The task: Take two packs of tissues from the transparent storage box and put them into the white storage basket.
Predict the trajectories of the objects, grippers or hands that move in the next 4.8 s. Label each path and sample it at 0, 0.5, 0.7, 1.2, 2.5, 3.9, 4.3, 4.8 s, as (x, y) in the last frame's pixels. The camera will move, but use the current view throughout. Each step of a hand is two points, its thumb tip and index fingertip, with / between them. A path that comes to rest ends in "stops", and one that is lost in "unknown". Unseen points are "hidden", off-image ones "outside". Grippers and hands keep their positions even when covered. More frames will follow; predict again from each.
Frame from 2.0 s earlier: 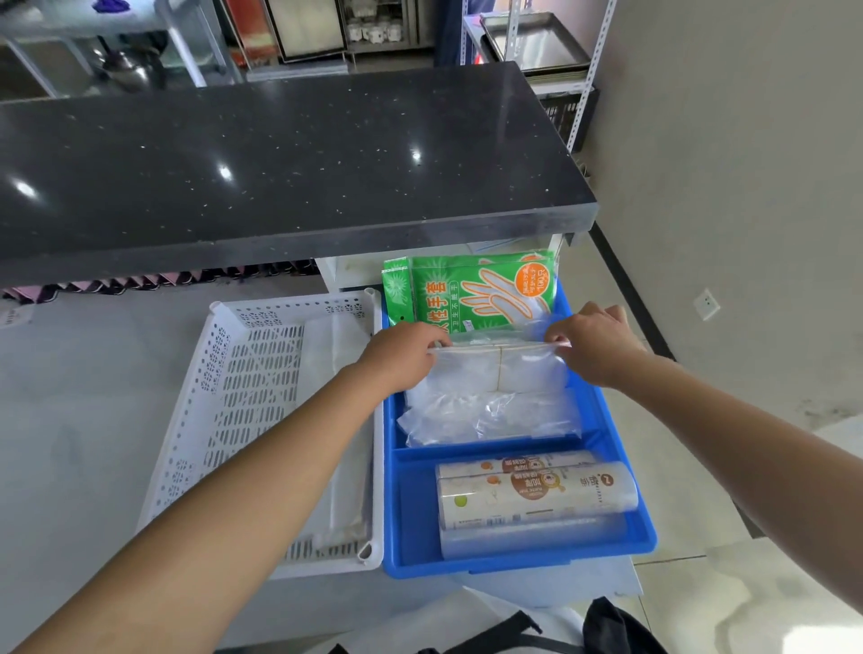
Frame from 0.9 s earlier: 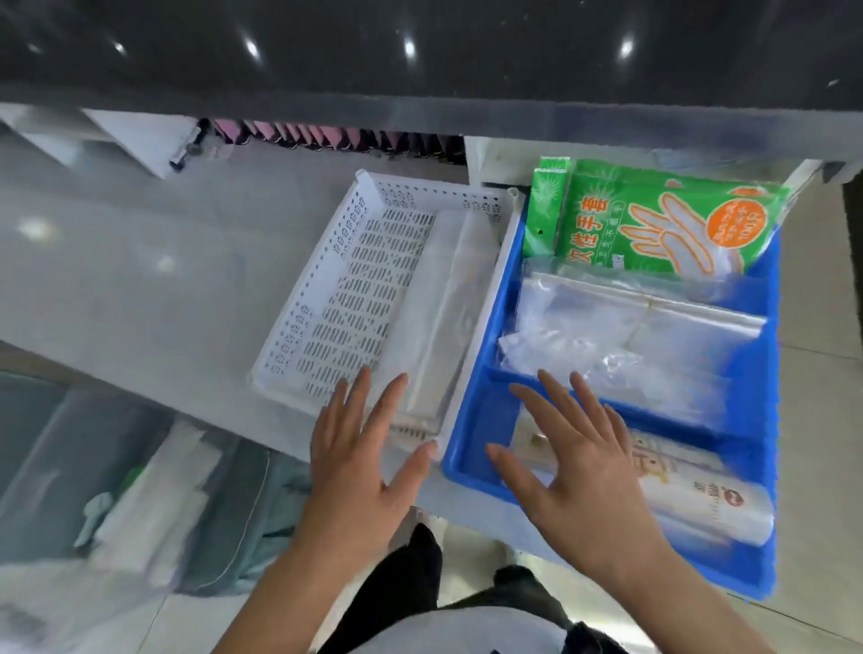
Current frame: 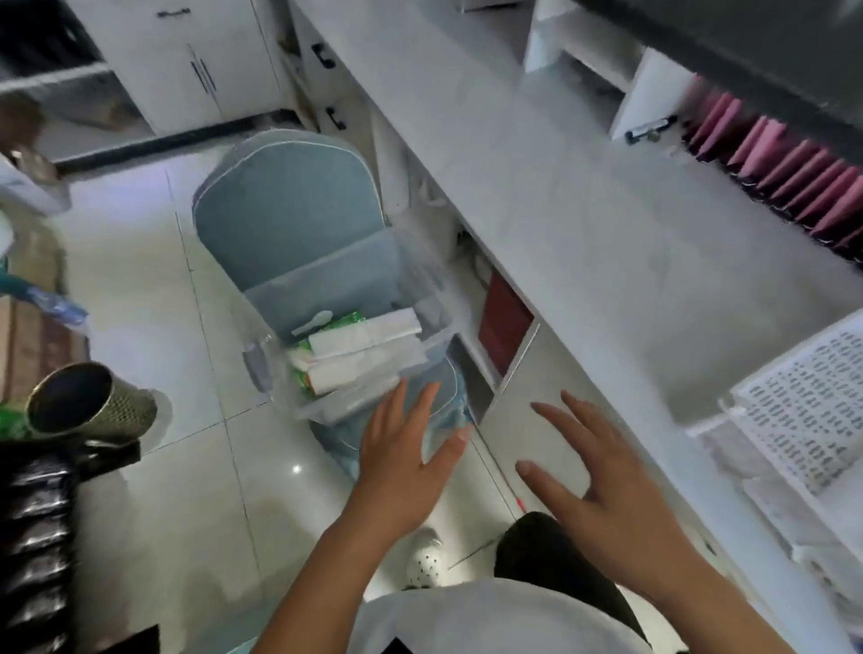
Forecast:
white rubber-banded tissue pack: (364, 333) (364, 333) (364, 333) (364, 333) (367, 277) (407, 244) (403, 282) (549, 389)
white rubber-banded tissue pack: (367, 364) (367, 364) (367, 364) (367, 364) (364, 360) (327, 257) (326, 244) (435, 243)
left hand: (460, 429)/(432, 370) (329, 335)/(306, 315) (311, 313)/(289, 302) (337, 371)/(328, 367) (348, 361)/(346, 347) (320, 254)/(310, 245) (305, 239)/(317, 231) (403, 229)/(430, 224)
right hand: (521, 461)/(527, 398) (381, 297)/(385, 269) (358, 264)/(361, 250) (373, 329)/(380, 322) (379, 274)/(384, 276) (403, 230)/(406, 228) (388, 255)/(402, 256) (547, 366)/(561, 358)

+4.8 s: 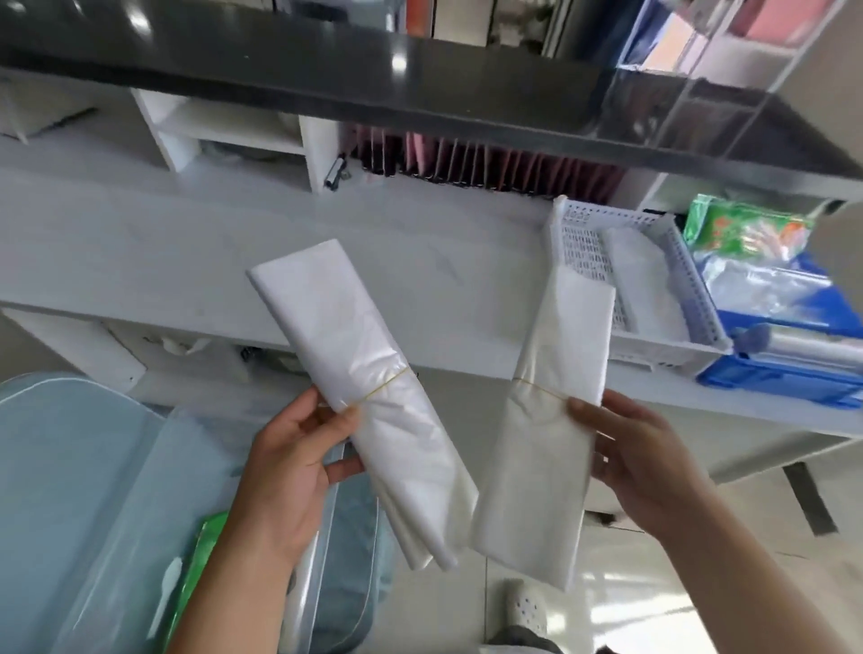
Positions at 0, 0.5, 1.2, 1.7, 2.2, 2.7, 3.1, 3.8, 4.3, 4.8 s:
white rubber-banded tissue pack: (546, 418) (743, 370) (636, 283) (621, 279) stops
white rubber-banded tissue pack: (371, 398) (640, 346) (587, 257) (593, 247) (610, 263) (591, 271) stops
left hand: (354, 418)/(358, 387) (647, 344)/(627, 319) (585, 240)/(580, 225) (586, 231)/(590, 217) (602, 243)/(597, 223) (595, 271)/(584, 242) (606, 300)/(596, 277) (602, 286)/(591, 253) (609, 444)/(564, 397) outside
right hand: (565, 410)/(552, 394) (777, 365)/(754, 348) (649, 270)/(643, 268) (638, 251)/(646, 237) (620, 259)/(616, 259) (604, 270)/(606, 252) (602, 276)/(603, 255) (649, 310)/(652, 288) (648, 422)/(625, 385) (568, 543)/(527, 490)

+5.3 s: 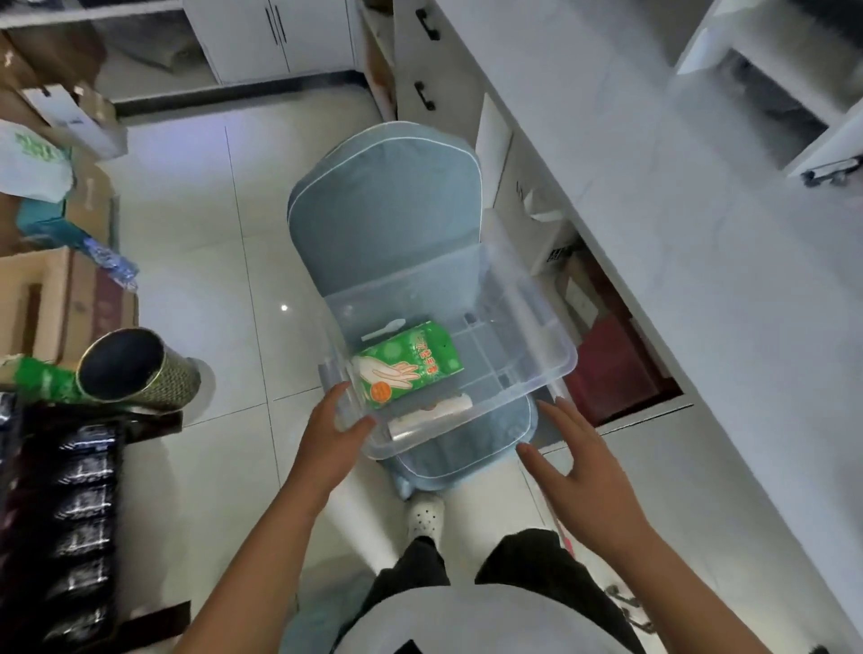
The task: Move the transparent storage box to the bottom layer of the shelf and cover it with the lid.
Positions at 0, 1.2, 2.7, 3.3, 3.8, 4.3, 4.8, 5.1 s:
transparent storage box: (445, 351) (441, 342) (474, 503) outside outside outside outside hidden
left hand: (374, 416)/(347, 379) (350, 382)/(325, 383) (410, 348)/(405, 369) outside outside outside outside outside
right hand: (517, 444)/(533, 396) (525, 305)/(545, 301) (667, 637)/(622, 643) outside outside unknown

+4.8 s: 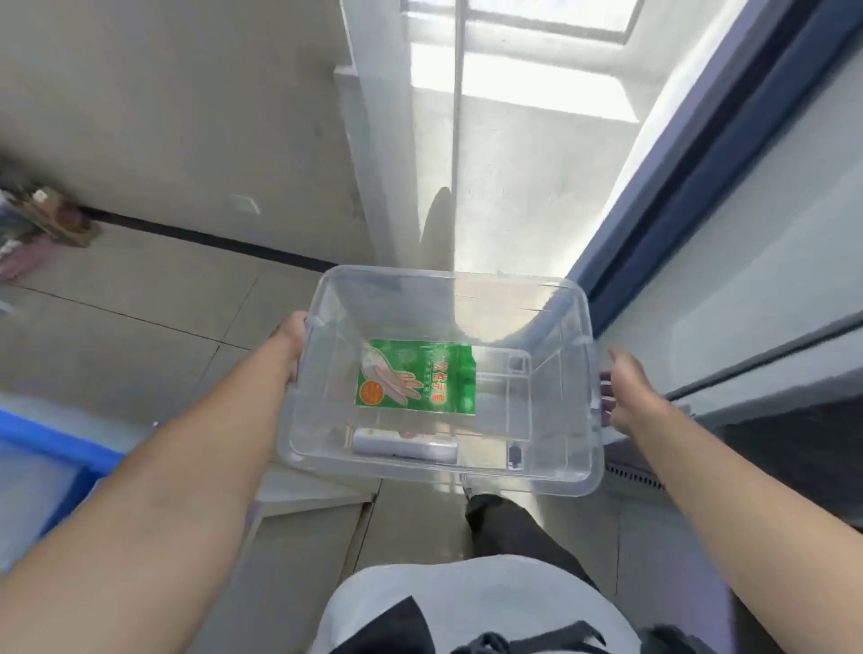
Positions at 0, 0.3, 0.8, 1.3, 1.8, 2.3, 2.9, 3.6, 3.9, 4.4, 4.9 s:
transparent storage box: (445, 382) (375, 295) (245, 229) (127, 192) outside outside outside outside outside outside outside
left hand: (312, 325)/(324, 339) (238, 292)/(257, 300) (79, 272)/(112, 279) outside/(1, 252) outside outside outside outside outside outside outside
right hand: (604, 347)/(581, 372) (475, 200)/(461, 228) (283, 100)/(307, 144) (114, 57)/(150, 94) outside outside outside outside outside outside outside

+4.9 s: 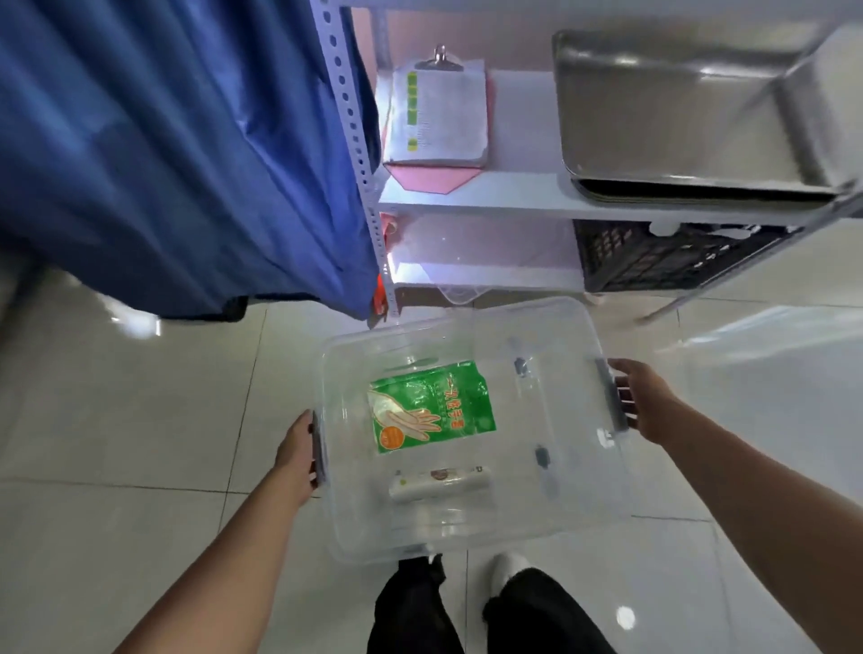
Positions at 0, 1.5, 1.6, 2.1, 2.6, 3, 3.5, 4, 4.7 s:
transparent storage box: (468, 429) (479, 406) (481, 404) (478, 405) (481, 413) (481, 413) (481, 413) (481, 413) (473, 413)
transparent box lid: (465, 253) (482, 266) (483, 266) (493, 304) (538, 360) (509, 377) (496, 413) (478, 402) (475, 403)
left hand: (315, 413)/(329, 426) (455, 311)/(457, 295) (451, 308)/(457, 296) (465, 327)/(467, 324) (463, 375)/(460, 369) (432, 359)/(423, 356) (416, 409)/(413, 399) (407, 386)/(405, 374) (402, 387)/(397, 385)
right hand: (600, 365)/(601, 387) (553, 392)/(550, 397) (554, 391)/(549, 398) (557, 390)/(565, 388) (583, 366)/(626, 353) (596, 390)/(597, 387) (567, 399)/(573, 404) (551, 398)/(558, 389) (545, 402)/(555, 412)

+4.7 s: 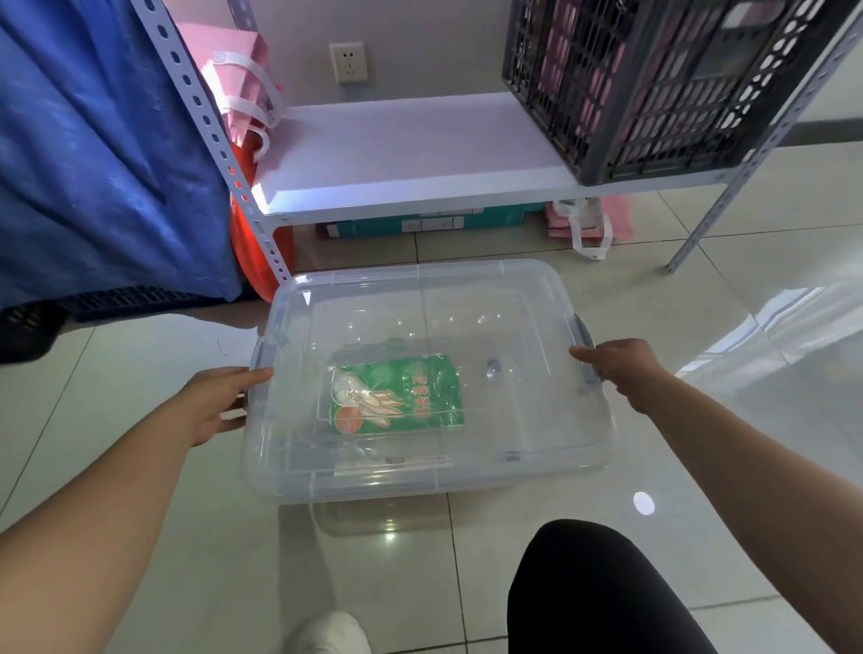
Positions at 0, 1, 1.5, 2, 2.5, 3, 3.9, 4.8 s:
transparent storage box: (426, 398) (447, 406) (447, 422) (416, 420) (400, 409) (438, 375) (410, 197) (391, 145)
transparent box lid: (426, 375) (447, 384) (446, 400) (416, 397) (404, 386) (439, 349) (410, 165) (389, 30)
left hand: (273, 375)/(268, 379) (283, 413)/(280, 347) (329, 355)/(302, 308) (310, 384)/(259, 408) (275, 442)/(299, 399) (274, 410)/(298, 358) (277, 261)/(283, 218) (274, 142)/(228, 94)
right hand: (567, 353)/(593, 365) (577, 330)/(580, 327) (500, 465)/(585, 442) (557, 383)/(541, 391) (528, 429)/(514, 408) (586, 398)/(564, 353) (556, 216)/(536, 173) (476, 142)/(539, 71)

